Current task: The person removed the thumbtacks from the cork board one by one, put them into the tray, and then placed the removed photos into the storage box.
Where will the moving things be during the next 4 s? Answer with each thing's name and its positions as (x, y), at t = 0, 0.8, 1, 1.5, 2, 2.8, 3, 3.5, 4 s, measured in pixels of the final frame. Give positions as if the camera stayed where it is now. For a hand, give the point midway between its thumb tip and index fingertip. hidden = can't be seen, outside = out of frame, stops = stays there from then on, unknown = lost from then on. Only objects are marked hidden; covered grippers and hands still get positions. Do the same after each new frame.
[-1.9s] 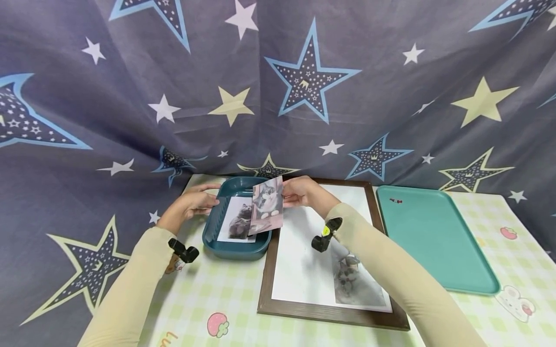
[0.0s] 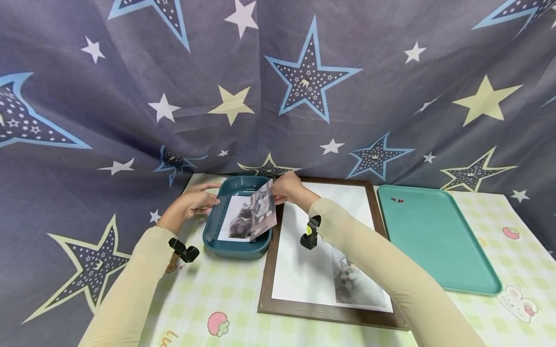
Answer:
pink-toned cat photo: (263, 209) (264, 210) (263, 210) (256, 211) (250, 214) (248, 215) (247, 216) (246, 216) (243, 218)
right hand: (270, 189) (266, 189) (265, 191) (263, 192) (259, 196) (259, 193) (256, 192) (252, 194) (249, 198)

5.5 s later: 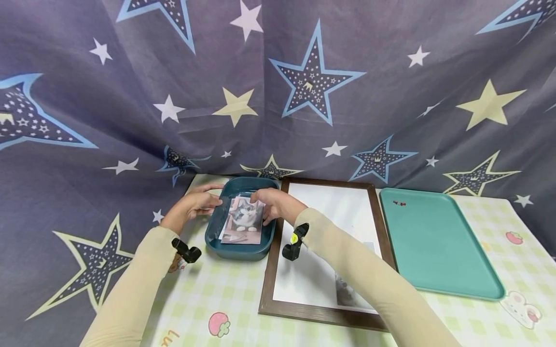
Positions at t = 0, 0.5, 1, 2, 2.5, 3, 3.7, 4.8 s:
left hand: (217, 194) (217, 194) (217, 194) (217, 196) (227, 178) (299, 194) (335, 260) (344, 270)
right hand: (251, 198) (251, 198) (249, 201) (251, 205) (272, 204) (307, 209) (341, 227) (346, 241)

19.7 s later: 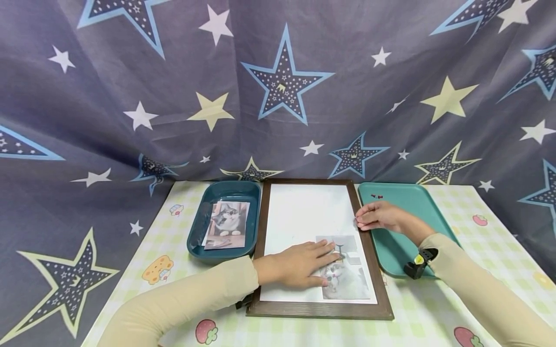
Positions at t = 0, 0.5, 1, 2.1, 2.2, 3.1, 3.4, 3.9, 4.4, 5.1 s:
red thumbtack: (356, 218) (364, 212) (370, 208) (377, 203) stops
right hand: (349, 219) (356, 212) (361, 208) (370, 202) stops

